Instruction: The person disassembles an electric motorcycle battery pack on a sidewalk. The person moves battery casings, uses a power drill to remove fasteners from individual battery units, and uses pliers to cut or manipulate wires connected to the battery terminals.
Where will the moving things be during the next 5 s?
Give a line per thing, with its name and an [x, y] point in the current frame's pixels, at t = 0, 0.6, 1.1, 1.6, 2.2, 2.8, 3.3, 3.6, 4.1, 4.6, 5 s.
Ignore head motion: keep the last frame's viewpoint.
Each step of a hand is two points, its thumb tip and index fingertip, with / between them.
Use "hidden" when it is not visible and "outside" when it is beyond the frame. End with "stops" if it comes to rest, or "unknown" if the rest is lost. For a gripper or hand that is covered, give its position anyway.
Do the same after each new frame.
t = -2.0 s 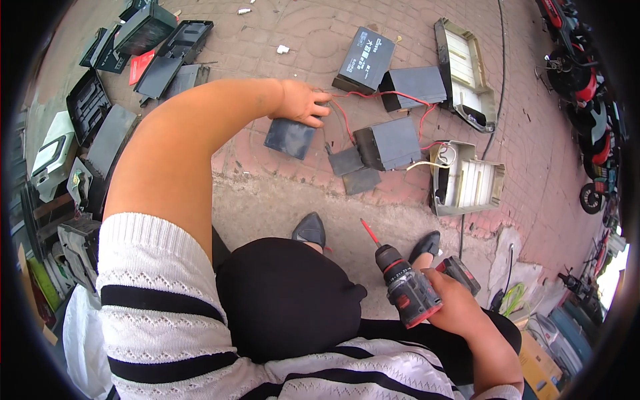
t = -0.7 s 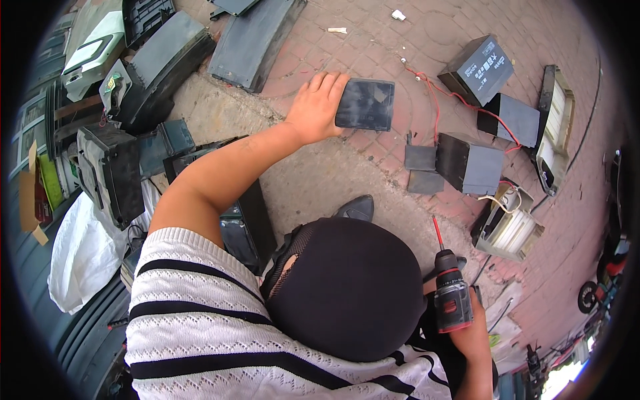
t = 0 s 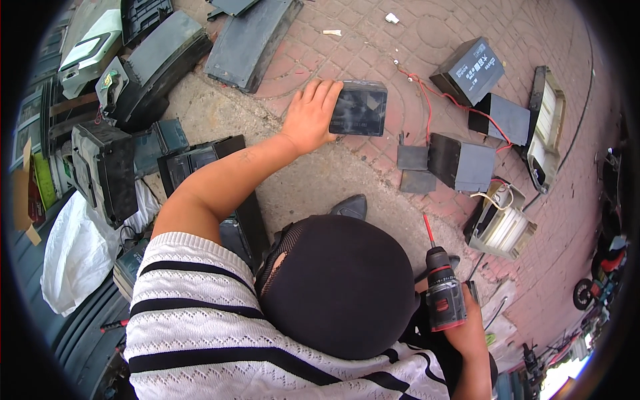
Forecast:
red and black cordless drill: [445, 294] [443, 293] [443, 292] [443, 293] [442, 292] [438, 294] [435, 296] [453, 305] [514, 290] [533, 242] [522, 237]
plain grey battery: [357, 109] [357, 107] [355, 102] [355, 108] [353, 108] [353, 105] [349, 97] [341, 95] stops
plain grey battery: [462, 164] [462, 164] [462, 164] [462, 164] [462, 164] [462, 164] [462, 164] [462, 164] [470, 148] [465, 134] [449, 149]
left hand: [334, 130]/[340, 83] [334, 127]/[338, 79] [335, 125]/[334, 75] [337, 133]/[337, 83] [337, 132]/[335, 83] [337, 129]/[333, 79] [337, 127]/[334, 75] [437, 191]/[475, 144] [451, 168]/[481, 121] [465, 161]/[450, 100] [453, 169]/[419, 129]

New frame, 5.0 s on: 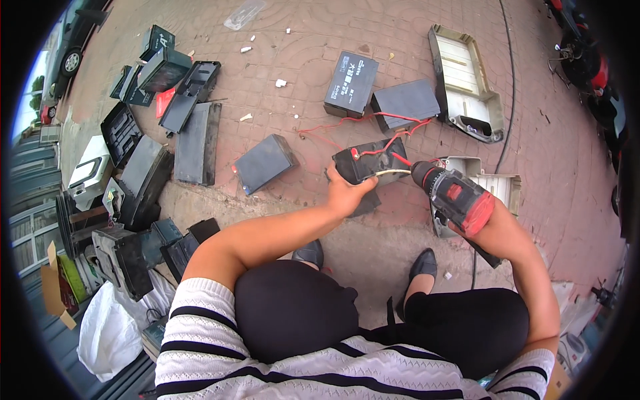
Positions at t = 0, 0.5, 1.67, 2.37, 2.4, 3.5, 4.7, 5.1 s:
red and black cordless drill: [458, 198] [439, 183] [416, 194] [411, 198] [409, 199] [386, 196] [395, 191] [392, 186]
plain grey battery: [370, 162] [354, 162] [365, 171] [373, 168] [373, 169] [370, 165] stops
left hand: [374, 177]/[337, 160] [327, 198]/[307, 179] [357, 196]/[346, 185] [367, 198]/[355, 184] stops
right hand: [457, 222]/[456, 208] [439, 215]/[437, 189] [420, 218]/[418, 200] [411, 222]/[410, 203] [409, 221]/[407, 200] [403, 216]/[407, 204] [405, 215]/[401, 197] [403, 217]/[402, 197]

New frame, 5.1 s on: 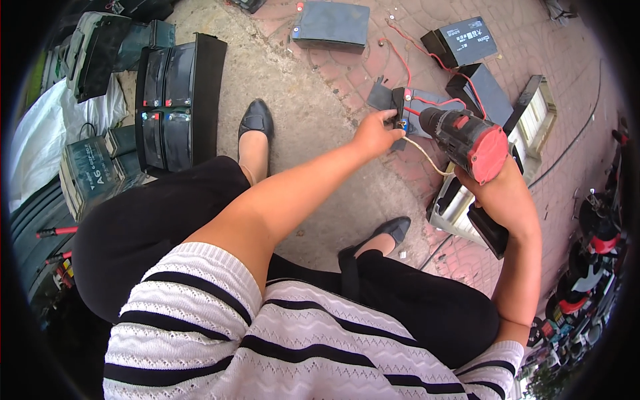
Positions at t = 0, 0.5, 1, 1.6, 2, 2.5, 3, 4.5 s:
red and black cordless drill: [470, 142] [469, 128] [470, 128] [466, 103] [459, 109] [447, 118] [473, 138] [531, 154]
plain grey battery: [428, 108] [422, 117] [422, 117] [425, 118] [419, 119] [409, 111] [422, 113] [430, 117]
left hand: [403, 134]/[395, 114] [404, 133]/[395, 93] [403, 135]/[396, 94] [403, 135]/[397, 94] [400, 134]/[400, 94] [398, 129]/[397, 90] [405, 121]/[397, 88] [418, 65]/[419, 67]
right hand: [460, 176]/[467, 159] [458, 156]/[465, 153] [456, 153]/[467, 158] [462, 132]/[467, 128] [459, 135]/[455, 114] [443, 145]/[446, 137] [469, 170]/[473, 162] [514, 164]/[513, 179]

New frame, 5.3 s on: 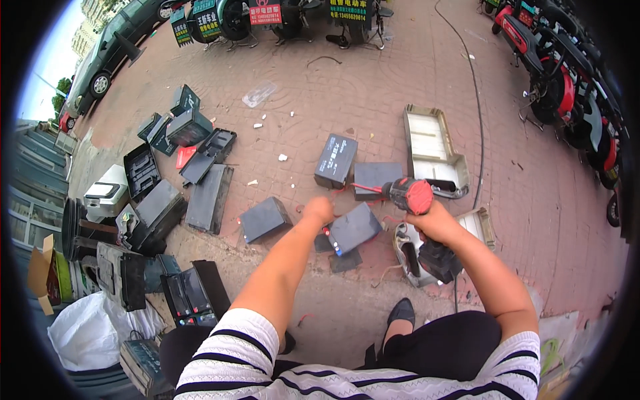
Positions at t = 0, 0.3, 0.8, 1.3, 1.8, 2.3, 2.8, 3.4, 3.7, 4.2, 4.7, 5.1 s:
red and black cordless drill: [411, 196] [416, 196] [417, 199] [386, 181] [345, 187] [334, 183] [329, 177] [332, 177] [330, 177] [331, 179] [330, 178] [324, 165]
grey battery with white lettering: [336, 161] [336, 161] [318, 170] [317, 170] [323, 170] stops
short red wire: [333, 196] [327, 188] [302, 192] [297, 186] [313, 167] stops
left hand: [335, 205]/[328, 208] [326, 187]/[319, 192] [300, 197]/[291, 207] [290, 188]/[281, 189] [296, 139]/[305, 140] [292, 153]/[304, 153] [288, 152]/[298, 154] stops
right hand: [406, 218]/[413, 221] [411, 220]/[417, 221] [413, 223]/[420, 224] [385, 209]/[394, 211] [345, 217]/[354, 217] [328, 208]/[336, 209] [324, 202]/[332, 203] [328, 201]/[335, 202] [326, 201]/[333, 203] [328, 203]/[334, 203] [327, 204]/[333, 204] [324, 190]/[332, 193]

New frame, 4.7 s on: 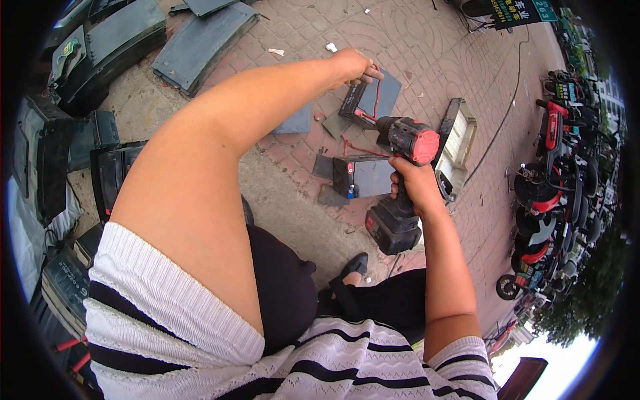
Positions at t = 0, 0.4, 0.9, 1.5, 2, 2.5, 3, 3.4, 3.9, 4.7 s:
red and black cordless drill: [411, 140] [416, 124] [415, 125] [443, 143] [431, 146] [431, 146] [426, 144] [425, 136] [423, 139] [474, 176]
short red wire: [378, 94] [376, 92] [377, 91] [380, 65] [382, 87] [382, 86] [381, 84] [379, 90] [379, 87] [415, 114]
short red wire: [392, 138] [392, 138] [392, 138] [392, 138] [392, 138] [392, 138] [392, 138] [392, 138] [392, 138] [405, 148]
left hand: [370, 61]/[378, 71] [365, 58]/[373, 69] [362, 52]/[371, 63] [358, 48]/[364, 55] [363, 73]/[360, 81] [358, 72]/[355, 81] [353, 75]/[354, 85] [342, 83]/[346, 91] [353, 82]/[355, 93] [402, 125]/[404, 124]
right hand: [391, 160]/[394, 163] [399, 147]/[402, 153] [399, 147]/[402, 154] [424, 160]/[422, 165] [415, 164]/[414, 168] [415, 163]/[413, 168] [411, 163]/[413, 174] [412, 159]/[417, 171] [411, 161]/[416, 173] [457, 196]/[455, 201]

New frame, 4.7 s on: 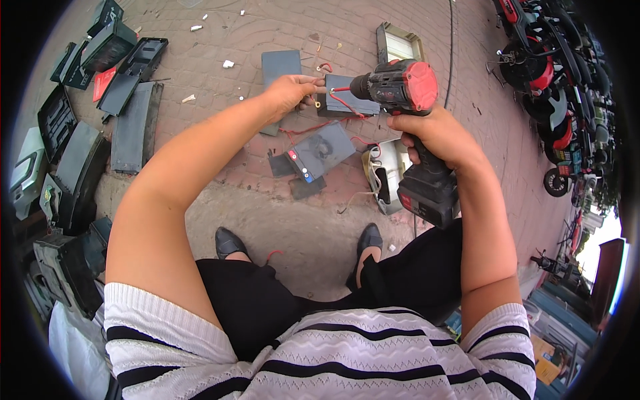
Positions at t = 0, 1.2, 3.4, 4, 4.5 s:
red and black cordless drill: [402, 87] [554, 154] [405, 105] [405, 104] [398, 105]
short red wire: [325, 68] [353, 66] hidden hidden hidden
short red wire: [345, 104] [363, 113] [314, 107] [327, 97] [342, 97]
left hand: [318, 87]/[323, 84] [337, 73]/[346, 71] [296, 120]/[294, 106] [305, 90]/[312, 82] [329, 83]/[352, 73]
right hand: [393, 121]/[399, 127] [521, 149]/[510, 130] [400, 131]/[405, 135] [400, 132]/[406, 137] [395, 132]/[405, 138]

